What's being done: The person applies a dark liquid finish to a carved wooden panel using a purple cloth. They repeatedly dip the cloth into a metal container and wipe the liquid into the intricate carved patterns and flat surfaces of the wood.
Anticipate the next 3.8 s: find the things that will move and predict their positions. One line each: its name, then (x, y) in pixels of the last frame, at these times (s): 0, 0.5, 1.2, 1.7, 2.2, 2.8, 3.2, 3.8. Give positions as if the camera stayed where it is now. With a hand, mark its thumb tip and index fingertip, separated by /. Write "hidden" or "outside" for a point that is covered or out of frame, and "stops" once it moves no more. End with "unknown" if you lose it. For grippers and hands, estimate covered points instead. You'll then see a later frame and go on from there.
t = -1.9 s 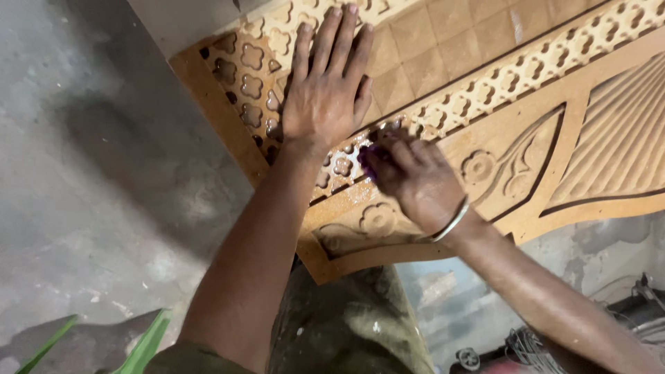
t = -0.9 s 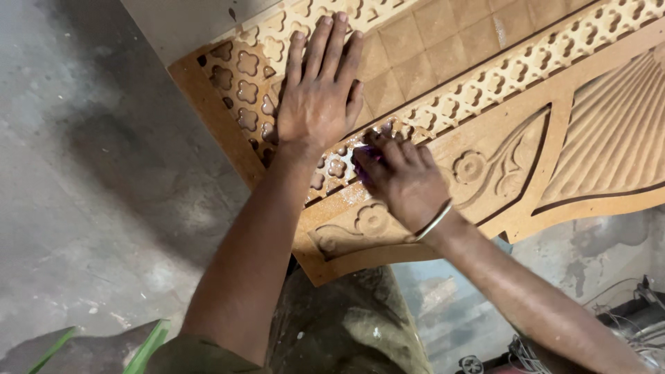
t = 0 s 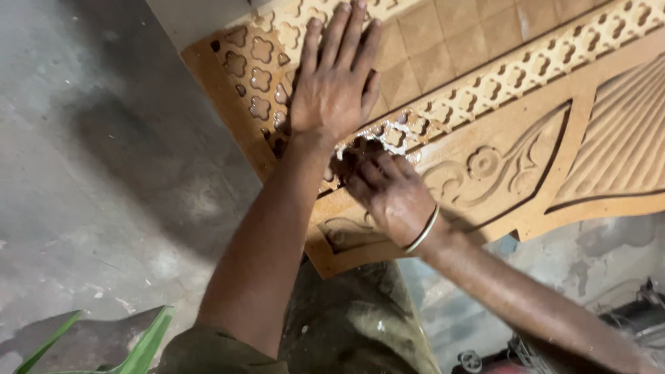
purple cloth: (359, 166) (388, 168) (395, 169) (385, 162) (445, 139) (420, 147) (437, 140) (426, 130)
right hand: (367, 185)/(349, 159) (390, 180)/(385, 151) (398, 176)/(391, 150) (378, 169)/(376, 144) (432, 157)/(433, 131) (424, 176)/(408, 146) (438, 157)/(439, 125) (423, 151)/(420, 122)

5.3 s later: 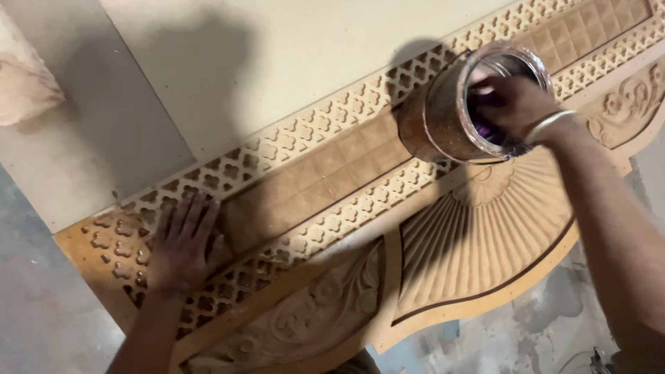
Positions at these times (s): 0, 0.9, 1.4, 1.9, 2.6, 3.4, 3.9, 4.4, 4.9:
purple cloth: (488, 127) (536, 154) (319, 259) (291, 259) (293, 264) (307, 256) (303, 258) (300, 258) (314, 257)
left hand: (221, 235)/(213, 199) (225, 230)/(216, 192) (243, 205)/(240, 183) (276, 208)/(272, 178) stops
right hand: (483, 108)/(476, 91) (570, 140)/(550, 133) (328, 272)/(318, 242) (290, 276)/(291, 249) (308, 284)/(283, 260) (314, 276)/(295, 257) (310, 274)/(305, 242) (303, 278)/(296, 249) (326, 268)/(310, 246)

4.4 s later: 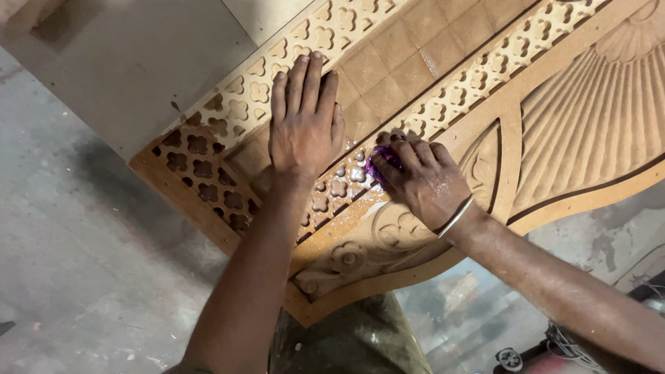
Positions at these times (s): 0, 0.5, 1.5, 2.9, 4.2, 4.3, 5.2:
purple cloth: (382, 163) (399, 160) (385, 174) (392, 171) outside outside (377, 151)
left hand: (337, 105)/(329, 69) (338, 103)/(331, 66) (341, 101)/(331, 65) (333, 103)/(326, 71) (317, 117)/(306, 85) (318, 114)/(306, 83) (330, 106)/(324, 73)
right hand: (388, 185)/(376, 152) (415, 171)/(393, 147) (394, 193)/(384, 162) (405, 185)/(396, 159) outside outside (381, 171)/(372, 141)

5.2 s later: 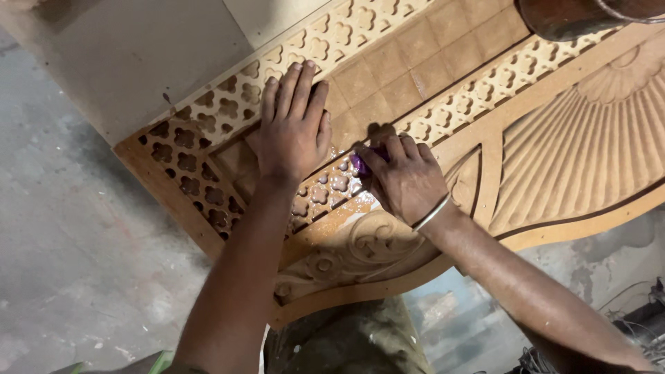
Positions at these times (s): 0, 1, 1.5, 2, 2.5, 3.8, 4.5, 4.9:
purple cloth: (366, 161) (384, 159) (394, 145) (399, 142) (397, 147) (409, 135) (399, 143) (424, 146)
right hand: (368, 181)/(362, 151) (381, 166)/(384, 146) (387, 165)/(384, 138) (402, 157)/(402, 128) (399, 161)/(391, 136) (414, 148)/(408, 122) (398, 144)/(408, 122) (428, 156)/(425, 128)

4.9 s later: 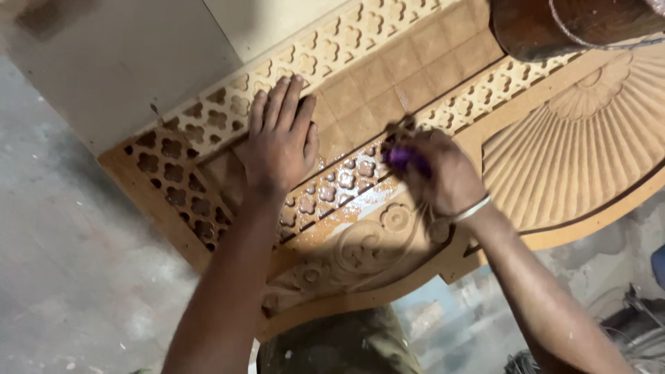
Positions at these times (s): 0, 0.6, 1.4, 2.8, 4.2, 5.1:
purple cloth: (405, 158) (382, 161) (407, 157) outside outside (463, 137)
metal can with wire handle: (574, 26) (574, 26) (574, 26) (574, 26) outside outside
left hand: (314, 122)/(312, 93) (316, 120)/(314, 88) (314, 121)/(313, 90) (312, 121)/(302, 95) outside (542, 319)/(569, 268)
right hand: (410, 168)/(406, 141) (377, 183)/(381, 159) (409, 166)/(410, 144) outside outside (481, 127)/(451, 114)

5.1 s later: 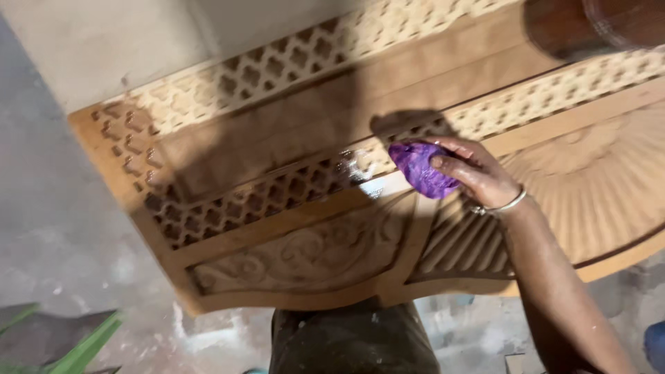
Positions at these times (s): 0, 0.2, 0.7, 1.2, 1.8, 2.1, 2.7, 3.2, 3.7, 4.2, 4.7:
purple cloth: (424, 168) (390, 167) (369, 171) (383, 162) (377, 171) (406, 159) (398, 161) (399, 158) (401, 155) (408, 179) (393, 167)
left hand: (409, 360)/(448, 320) (360, 336)/(399, 301) (353, 116)/(355, 82) (353, 117)/(355, 83) (353, 118)/(355, 83) (355, 118)/(357, 82) stops
right hand: (440, 163)/(420, 143) (393, 180)/(382, 152) (384, 195)/(374, 164) (378, 180)/(375, 150) (379, 192)/(369, 168) (398, 176)/(405, 155) (394, 181)/(393, 156) (392, 184)/(387, 160) (406, 177)/(394, 162) (404, 188)/(403, 161) (401, 193)/(377, 166)

